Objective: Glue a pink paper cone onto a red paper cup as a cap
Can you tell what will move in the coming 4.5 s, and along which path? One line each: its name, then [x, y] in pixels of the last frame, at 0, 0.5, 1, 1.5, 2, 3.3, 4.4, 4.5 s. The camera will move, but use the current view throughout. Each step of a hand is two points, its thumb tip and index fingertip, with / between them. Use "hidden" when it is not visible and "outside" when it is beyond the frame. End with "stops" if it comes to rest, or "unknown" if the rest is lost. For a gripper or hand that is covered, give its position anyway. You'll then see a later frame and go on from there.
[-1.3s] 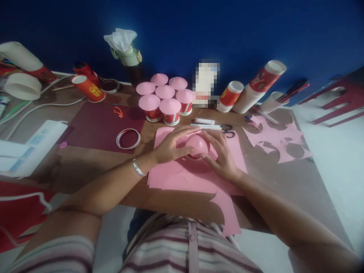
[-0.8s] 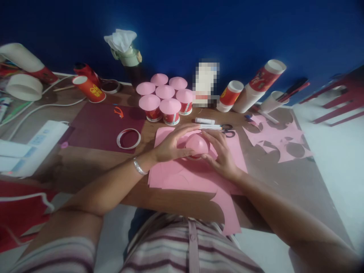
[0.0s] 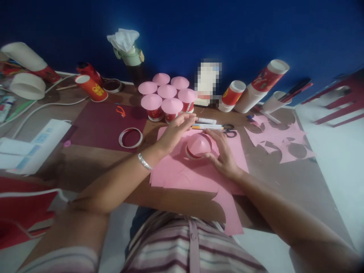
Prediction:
left hand: [195, 118]/[198, 118] [198, 118]/[194, 119] [198, 152]/[203, 132] [198, 149]/[201, 127] [201, 148]/[201, 129] [198, 146]/[201, 132] [197, 133]/[197, 131] [196, 132]/[195, 131]
right hand: [203, 154]/[205, 129] [204, 155]/[207, 129] [202, 152]/[201, 132] [202, 153]/[202, 129] [199, 153]/[202, 129] [200, 151]/[199, 131] stops

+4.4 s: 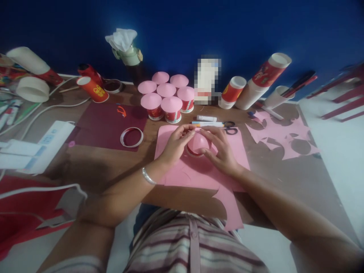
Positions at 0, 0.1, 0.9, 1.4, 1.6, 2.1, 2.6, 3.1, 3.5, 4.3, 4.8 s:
left hand: [196, 131]/[196, 128] [196, 130]/[195, 129] [197, 130]/[195, 126] [203, 151]/[204, 128] [203, 153]/[207, 129] [200, 146]/[202, 125] [194, 133]/[198, 126] [195, 140]/[204, 131] [183, 125]/[184, 131] [201, 156]/[194, 125] [188, 135]/[188, 123]
right hand: [199, 150]/[197, 130] [199, 151]/[197, 130] [201, 150]/[199, 129] [205, 144]/[202, 126] [205, 144]/[202, 127] [209, 140]/[207, 122] [200, 146]/[198, 129] [200, 147]/[199, 129] [207, 142]/[207, 126] [192, 150]/[209, 114] [200, 148]/[216, 114]

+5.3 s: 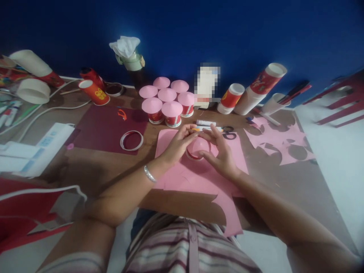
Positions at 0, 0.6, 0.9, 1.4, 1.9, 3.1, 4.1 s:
left hand: [198, 133]/[197, 128] [196, 134]/[195, 131] [189, 135]/[186, 130] [194, 135]/[194, 131] [193, 143]/[189, 127] [197, 153]/[195, 129] [203, 166]/[208, 141]
right hand: [197, 153]/[213, 121] [200, 152]/[214, 122] [211, 140]/[213, 123] [209, 137]/[208, 124] [201, 158]/[208, 126] [205, 149]/[210, 124] [214, 139]/[214, 124]

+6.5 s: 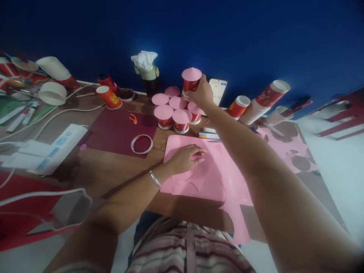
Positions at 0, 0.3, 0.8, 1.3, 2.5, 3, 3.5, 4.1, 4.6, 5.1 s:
left hand: [203, 159]/[206, 154] [204, 159]/[206, 155] [203, 159]/[206, 155] [202, 150]/[199, 159] [181, 72]/[179, 72] unknown
right hand: [186, 92]/[195, 80] [185, 93]/[193, 82] [186, 94]/[192, 85] [209, 110]/[210, 96] [192, 87]/[198, 71] [193, 90]/[198, 75] [193, 89]/[197, 72] [194, 91]/[199, 74] [194, 92]/[194, 78] [198, 85]/[197, 72]

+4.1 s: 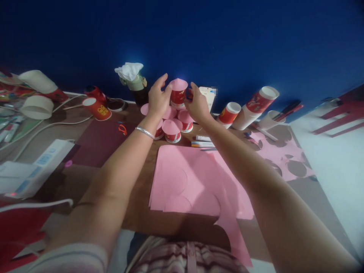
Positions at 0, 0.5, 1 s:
left hand: [172, 86]/[172, 76] [183, 84]/[183, 79] [185, 81]/[182, 78]

